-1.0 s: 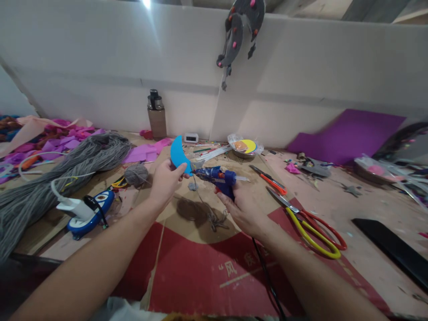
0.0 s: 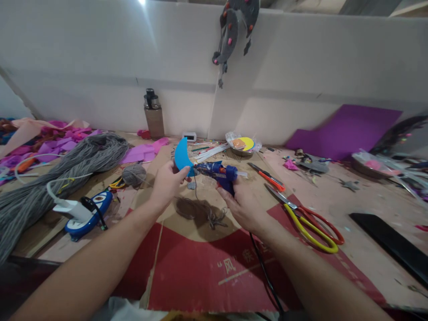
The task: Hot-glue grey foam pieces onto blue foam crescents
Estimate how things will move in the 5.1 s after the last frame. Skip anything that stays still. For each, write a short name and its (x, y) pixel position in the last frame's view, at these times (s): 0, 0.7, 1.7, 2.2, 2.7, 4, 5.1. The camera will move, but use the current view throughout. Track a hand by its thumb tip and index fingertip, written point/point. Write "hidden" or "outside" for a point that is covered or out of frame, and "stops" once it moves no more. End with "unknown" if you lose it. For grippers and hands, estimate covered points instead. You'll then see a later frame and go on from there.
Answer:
blue foam crescent with grey end: (182, 157) (182, 157) (176, 154) (177, 155) (180, 155) (180, 156) (171, 153)
blue hot glue gun: (222, 173) (222, 173) (220, 175) (220, 175) (222, 174) (235, 179) (228, 180)
loose grey yarn strand: (213, 217) (213, 216) (214, 216) (214, 217) (213, 216) (205, 214) (204, 202)
left hand: (190, 167)/(187, 169) (190, 166)/(186, 168) (184, 163)/(180, 165) (185, 162)/(183, 165) (188, 164)/(185, 165) (191, 163)/(186, 166) (182, 159)/(178, 160)
right hand: (220, 187)/(216, 174) (220, 186)/(217, 173) (218, 189)/(214, 178) (218, 189)/(214, 179) (219, 187)/(216, 175) (236, 167)/(239, 170) (200, 174)/(200, 179)

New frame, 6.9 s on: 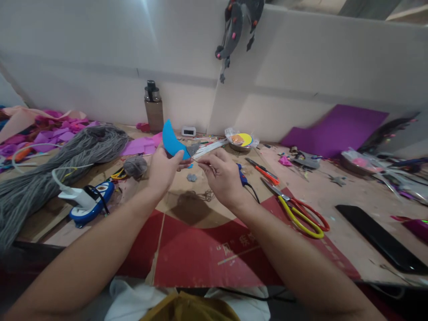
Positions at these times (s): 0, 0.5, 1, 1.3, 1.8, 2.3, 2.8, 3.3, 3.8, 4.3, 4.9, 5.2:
blue foam crescent with grey end: (173, 144) (195, 158) (195, 158) (196, 159) (197, 156) (198, 156) (199, 154) (201, 155) (202, 159) (196, 153) (206, 160) (206, 166)
loose grey yarn strand: (201, 194) (203, 193) (203, 193) (202, 194) (204, 193) (204, 192) (204, 193) (204, 194) (203, 194) (205, 191) (209, 191) (203, 195)
left hand: (187, 151)/(181, 150) (205, 167)/(201, 162) (204, 167)/(199, 165) (205, 169)/(199, 166) (206, 168)/(201, 168) (207, 166)/(203, 166) (207, 165)/(201, 164) (208, 167)/(203, 165) (207, 172)/(205, 168) (204, 159)/(199, 161) (191, 153)/(196, 173) (203, 160)/(201, 157)
right hand: (203, 163)/(198, 165) (210, 158)/(210, 165) (210, 162)/(207, 163) (212, 165)/(211, 169) (210, 161)/(213, 166) (210, 159)/(213, 165) (209, 158)/(215, 165) (215, 162)/(219, 168) (214, 163)/(220, 169) (208, 159)/(211, 155) (212, 155)/(216, 159) (211, 155)/(214, 161)

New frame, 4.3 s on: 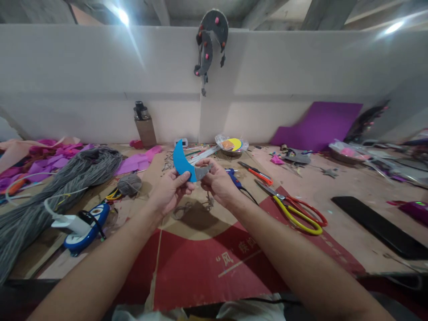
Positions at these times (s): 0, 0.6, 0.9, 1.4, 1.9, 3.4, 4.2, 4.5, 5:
blue foam crescent with grey end: (185, 166) (196, 172) (196, 177) (191, 182) (191, 182) (191, 187) (187, 183) (171, 171) (134, 161)
loose grey yarn strand: (197, 202) (202, 202) (196, 206) (192, 209) (192, 210) (197, 211) (201, 210) (189, 209) (184, 222)
left hand: (193, 172)/(189, 173) (181, 166)/(189, 185) (192, 172)/(191, 169) (190, 173)/(186, 170) (188, 172)/(185, 174) (192, 174)/(190, 174) (191, 174)/(190, 173) (176, 164)/(176, 163) (137, 155)/(136, 155)
right hand: (196, 171)/(199, 167) (200, 166)/(205, 170) (199, 167)/(204, 172) (193, 173)/(198, 178) (192, 175)/(194, 176) (193, 175)/(198, 181) (193, 174)/(197, 178) (187, 181)/(188, 185) (214, 164)/(209, 169)

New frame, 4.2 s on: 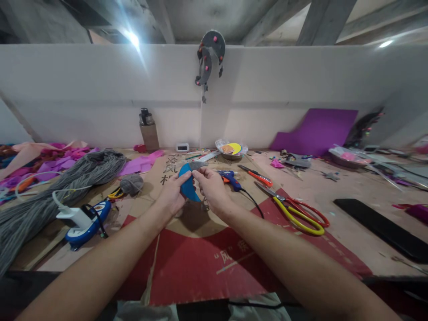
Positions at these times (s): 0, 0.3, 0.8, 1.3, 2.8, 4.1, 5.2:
blue foam crescent with grey end: (187, 180) (172, 169) (138, 160) (159, 162) (185, 171) (174, 168) (174, 168)
blue hot glue gun: (229, 177) (229, 177) (229, 177) (229, 177) (229, 177) hidden (206, 168)
loose grey yarn strand: (201, 207) (188, 205) (182, 210) (185, 218) (193, 217) (189, 217) (194, 222)
left hand: (191, 172)/(191, 171) (177, 162)/(177, 161) (141, 154)/(140, 154) (165, 156)/(164, 156) (192, 172)/(192, 170) (180, 167)/(179, 166) (179, 167)/(181, 170)
right hand: (193, 171)/(197, 175) (187, 178)/(188, 182) (211, 155)/(207, 161) (206, 172)/(201, 173) (194, 192)/(195, 190) unknown

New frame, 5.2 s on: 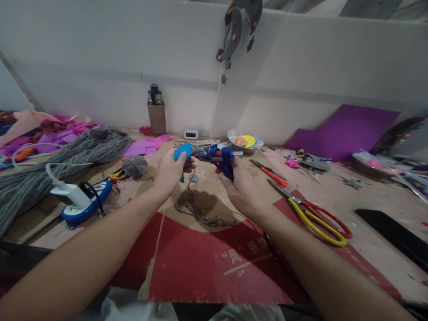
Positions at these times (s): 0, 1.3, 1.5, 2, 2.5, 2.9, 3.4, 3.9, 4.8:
blue foam crescent with grey end: (183, 152) (187, 154) (186, 155) (189, 156) (190, 153) (185, 150) (193, 156) (201, 162) (204, 166)
blue hot glue gun: (221, 156) (227, 151) (226, 151) (236, 151) (251, 170) stops
loose grey yarn strand: (200, 214) (201, 213) (198, 213) (196, 211) (193, 209) (199, 212) (215, 205) (213, 205) (200, 201)
left hand: (188, 152)/(190, 156) (192, 154)/(193, 157) (193, 154)/(193, 157) (195, 154)/(192, 156) (198, 153)/(195, 152) (192, 151)/(191, 149) (198, 158)/(195, 160) (207, 165)/(205, 166) (212, 173)/(206, 171)
right hand: (221, 173)/(218, 159) (227, 169)/(225, 154) (227, 169)/(225, 153) (231, 165)/(231, 159) (210, 163)/(217, 156) (203, 170)/(203, 169) (212, 158)/(209, 162) (214, 154)/(216, 159) (216, 154)/(222, 161)

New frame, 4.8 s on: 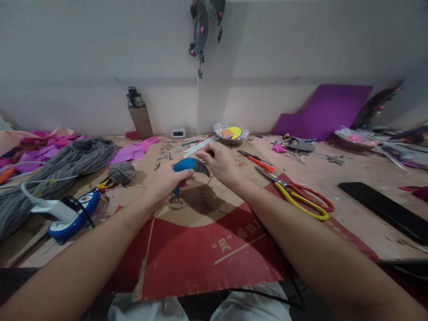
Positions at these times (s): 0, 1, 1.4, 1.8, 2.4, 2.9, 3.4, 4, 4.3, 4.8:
blue foam crescent with grey end: (187, 165) (185, 163) (181, 165) (188, 156) (185, 167) (184, 166) (183, 165) (183, 165) (190, 160) (187, 155)
left hand: (195, 171)/(191, 169) (191, 170)/(192, 167) (190, 168)/(190, 166) (189, 169)/(179, 140) (193, 171)/(191, 160) (194, 171)/(188, 160) (192, 170)/(184, 158) (193, 171)/(187, 159) (186, 159)/(178, 156) (183, 156)/(186, 164)
right hand: (197, 152)/(204, 158) (194, 155)/(201, 165) (191, 164)/(197, 171) (194, 158)/(203, 165) (190, 162)/(193, 171) (192, 164)/(198, 167) (195, 157)/(197, 164) (193, 159)/(201, 167) (204, 151)/(206, 159) (192, 174)/(191, 172)

